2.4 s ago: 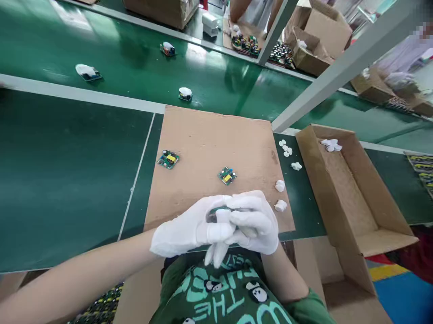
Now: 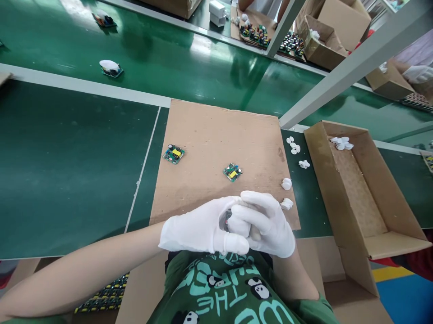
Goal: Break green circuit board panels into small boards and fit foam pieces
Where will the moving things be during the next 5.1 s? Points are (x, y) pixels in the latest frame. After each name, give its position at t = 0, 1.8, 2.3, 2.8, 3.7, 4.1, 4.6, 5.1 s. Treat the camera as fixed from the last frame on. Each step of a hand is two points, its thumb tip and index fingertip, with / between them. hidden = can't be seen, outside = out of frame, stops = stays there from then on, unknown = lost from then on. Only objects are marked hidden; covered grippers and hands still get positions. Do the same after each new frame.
small green circuit board: (229, 217) (225, 213) (229, 215) (227, 217) (223, 217) (224, 219) (224, 227) (225, 207)
white foam piece: (238, 225) (230, 216) (237, 219) hidden hidden (233, 221) (232, 225) (225, 224)
left hand: (250, 243)/(246, 237) (246, 234)/(241, 234) (244, 241)/(243, 229) (256, 237)/(246, 241) (251, 232)/(246, 234) (247, 241)/(233, 236) (251, 215)/(245, 241) (244, 206)/(247, 225)
right hand: (232, 238)/(234, 211) (226, 234)/(236, 209) (239, 243)/(241, 204) (246, 254)/(243, 216) (235, 247)/(237, 217) (236, 238)/(242, 217) (239, 240)/(246, 212) (231, 249)/(235, 208)

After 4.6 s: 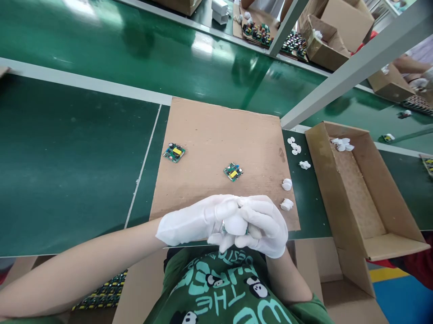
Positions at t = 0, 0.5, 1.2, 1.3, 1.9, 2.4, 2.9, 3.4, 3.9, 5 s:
small green circuit board: (227, 227) (227, 207) (228, 186) (228, 184) (264, 101) (263, 96) stops
white foam piece: (235, 225) (228, 224) (223, 212) (232, 202) (269, 96) (265, 90) stops
small green circuit board: (174, 152) (174, 152) (174, 152) (174, 152) (196, 161) (222, 172) (226, 186) (243, 190) (245, 195) (242, 208)
white foam piece: (287, 184) (287, 184) (287, 184) (287, 184) (287, 184) (289, 182) (287, 190) (277, 200) hidden (232, 208)
left hand: (252, 215)/(245, 241) (246, 206)/(248, 225) (230, 184)/(246, 180) (227, 175)/(235, 166) (195, 156)/(194, 140) (230, 161)/(229, 165) (242, 185)/(234, 175) (246, 200)/(250, 179) (245, 189)/(248, 181) (244, 202)/(254, 204)
right hand: (240, 240)/(248, 212) (231, 249)/(236, 208) (227, 206)/(225, 201) (235, 191)/(232, 188) (256, 129)/(259, 110) (285, 184)/(285, 179) (278, 189)/(274, 184) (274, 193)/(264, 196) (255, 203)/(261, 191) (234, 212)/(245, 194)

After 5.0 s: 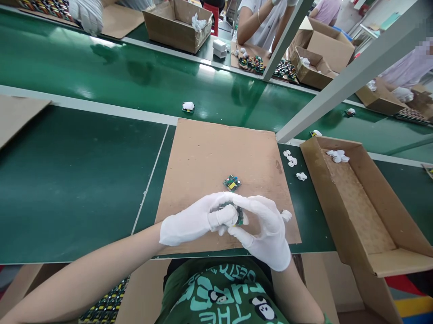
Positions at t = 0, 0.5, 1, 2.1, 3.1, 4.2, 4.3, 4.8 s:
small green circuit board: (237, 216) (240, 219) (242, 223) (239, 235) (212, 218) (218, 223) (215, 223) (215, 222)
white foam piece: (229, 216) (231, 215) (234, 220) (232, 233) (221, 219) (227, 226) stops
left hand: (240, 210)/(250, 213) (240, 210)/(243, 221) (243, 224)/(243, 225) (241, 221)/(244, 234) (241, 238)/(234, 233) (239, 248)/(233, 245) (238, 243)/(232, 240) (242, 247)/(229, 248)
right hand: (232, 222)/(240, 203) (230, 227)/(238, 210) (231, 238)/(241, 218) (237, 245)/(237, 227) (231, 237)/(237, 215) (230, 238)/(229, 220) (231, 236)/(226, 222) (235, 247)/(229, 220)

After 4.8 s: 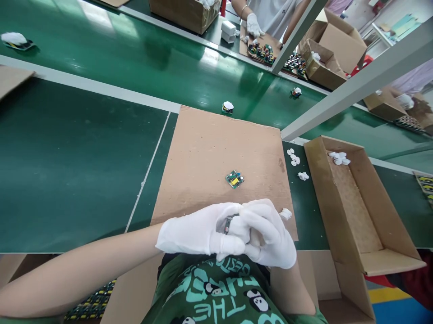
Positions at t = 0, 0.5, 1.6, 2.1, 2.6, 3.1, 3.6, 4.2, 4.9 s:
small green circuit board: (229, 224) (233, 230) (257, 113) (265, 107) stops
white foam piece: (239, 228) (227, 228) (262, 112) (265, 102) stops
small green circuit board: (235, 179) (235, 179) (235, 179) (235, 182) (230, 187) (237, 204) (236, 201) (232, 201) (232, 216)
white foam piece: (286, 214) (286, 214) (286, 214) (287, 214) (293, 211) (276, 219) (248, 208) (241, 210) (234, 221)
left hand: (247, 246)/(233, 247) (247, 220)/(231, 236) (225, 188)/(228, 169) (224, 191)/(235, 182) (233, 196)/(231, 175) (248, 216)/(243, 197) (233, 193)/(248, 187) (245, 203)/(250, 198) (246, 215)/(239, 225)
right hand: (238, 245)/(233, 218) (231, 244)/(241, 210) (253, 110)/(257, 113) (286, 210)/(294, 194) (285, 218)/(287, 197) (262, 212)/(260, 214) (245, 215)/(249, 194) (238, 213)/(241, 210) (231, 229)/(235, 215)

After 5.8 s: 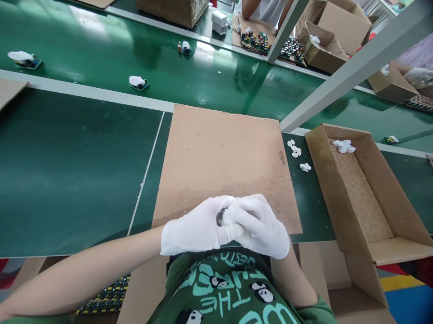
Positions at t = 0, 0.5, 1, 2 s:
small green circuit board: (222, 216) (239, 226) (226, 221) (228, 221)
white foam piece: (230, 217) (237, 232) (233, 223) (230, 222)
left hand: (246, 231)/(241, 226) (250, 226)/(246, 248) (250, 231)/(242, 241) (246, 230)/(240, 247)
right hand: (229, 229)/(225, 215) (238, 245)/(242, 218) unknown

